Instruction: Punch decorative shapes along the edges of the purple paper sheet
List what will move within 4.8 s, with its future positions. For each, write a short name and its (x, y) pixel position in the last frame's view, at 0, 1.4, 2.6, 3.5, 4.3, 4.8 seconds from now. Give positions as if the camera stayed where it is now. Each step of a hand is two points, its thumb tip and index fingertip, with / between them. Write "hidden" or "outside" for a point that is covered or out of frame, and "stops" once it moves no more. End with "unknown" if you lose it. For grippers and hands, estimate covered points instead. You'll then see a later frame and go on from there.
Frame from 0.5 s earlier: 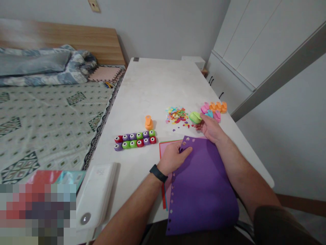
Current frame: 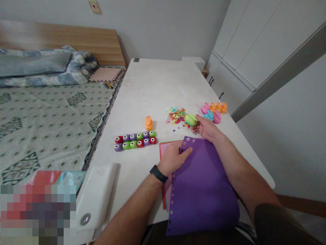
large green craft punch: (191, 120) (192, 120) (191, 120) (197, 118) (204, 116) (205, 116)
left hand: (192, 148)/(193, 152) (193, 149)/(191, 153) (193, 148)/(194, 151) (194, 151)/(189, 158) (194, 151)/(187, 158) (197, 155)/(191, 160)
right hand: (196, 115)/(192, 120) (197, 114)/(194, 119) (195, 115)/(193, 120) (202, 113)/(199, 117) (207, 113)/(200, 116) (210, 111)/(201, 117)

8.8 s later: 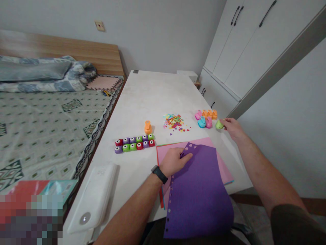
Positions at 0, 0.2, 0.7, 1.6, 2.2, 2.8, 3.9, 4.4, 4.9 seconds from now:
purple paper sheet: (197, 190) (197, 190) (197, 189) (197, 189) (198, 191) (197, 193) (197, 178) stops
orange craft punch: (148, 127) (148, 127) (148, 127) (148, 127) (148, 127) (146, 128) (193, 131) (195, 130) (193, 136)
left hand: (192, 154)/(187, 161) (192, 154)/(187, 161) (192, 154)/(186, 161) (192, 154)/(187, 161) (191, 154)/(187, 160) (190, 154)/(190, 157) (188, 146)/(187, 151) stops
right hand: (220, 120)/(221, 120) (216, 120)/(217, 120) (213, 119)/(213, 119) (212, 113)/(213, 111) (156, 125)/(158, 120) (145, 128)/(149, 127) (195, 130)/(191, 125) (197, 129)/(193, 124) (194, 135)/(191, 129)

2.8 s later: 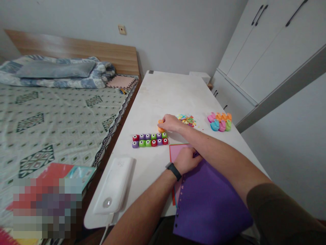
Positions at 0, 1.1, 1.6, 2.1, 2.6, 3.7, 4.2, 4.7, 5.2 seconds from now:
purple paper sheet: (210, 196) (211, 181) stops
orange craft punch: (160, 126) (208, 132) (210, 132) (208, 137) (208, 139) stops
left hand: (204, 156)/(203, 159) (203, 147)/(201, 152) stops
right hand: (160, 126)/(164, 126) (210, 132)/(206, 126) (213, 131)/(208, 126) (210, 137)/(205, 131) (209, 140)/(204, 133) stops

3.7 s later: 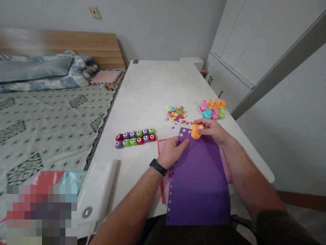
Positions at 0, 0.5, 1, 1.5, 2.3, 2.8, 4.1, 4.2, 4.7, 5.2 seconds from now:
orange craft punch: (197, 131) (196, 132) (196, 131) (196, 132) (198, 127) (203, 121) (207, 117) (208, 117) (207, 116) (197, 120)
left hand: (190, 140)/(190, 145) (190, 140)/(190, 144) (191, 140)/(191, 144) (191, 141)/(191, 145) (191, 141)/(191, 145) (190, 141)/(191, 145) (193, 145)/(190, 151) (192, 145)/(190, 151) (192, 145)/(188, 153) (193, 146)/(184, 155)
right hand: (197, 132)/(193, 125) (197, 131)/(194, 125) (196, 131)/(194, 125) (195, 133)/(193, 125) (198, 125)/(196, 120) (205, 117)/(203, 114) (213, 109)/(203, 117) (214, 109)/(202, 117) (212, 109)/(204, 116) (202, 116)/(199, 117)

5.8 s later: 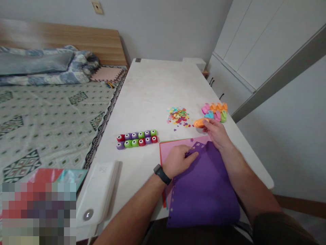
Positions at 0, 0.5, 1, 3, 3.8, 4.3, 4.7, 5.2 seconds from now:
purple paper sheet: (203, 184) (203, 184) (203, 185) (202, 186) (202, 189) stops
orange craft punch: (200, 123) (218, 122) (232, 121) hidden (228, 118) stops

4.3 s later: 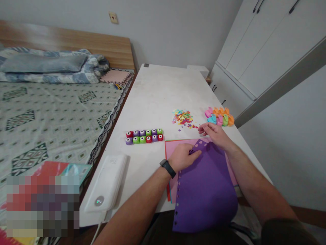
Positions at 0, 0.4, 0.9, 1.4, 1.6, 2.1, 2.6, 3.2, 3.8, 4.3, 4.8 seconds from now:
right hand: (204, 125)/(200, 129) (198, 120)/(198, 125) (192, 115)/(190, 122) (186, 113)/(181, 122) (189, 113)/(185, 124) (188, 113)/(184, 122) (191, 111)/(187, 119) (189, 108)/(184, 115) (188, 106)/(184, 114) (187, 106)/(182, 112) (191, 105)/(187, 112)

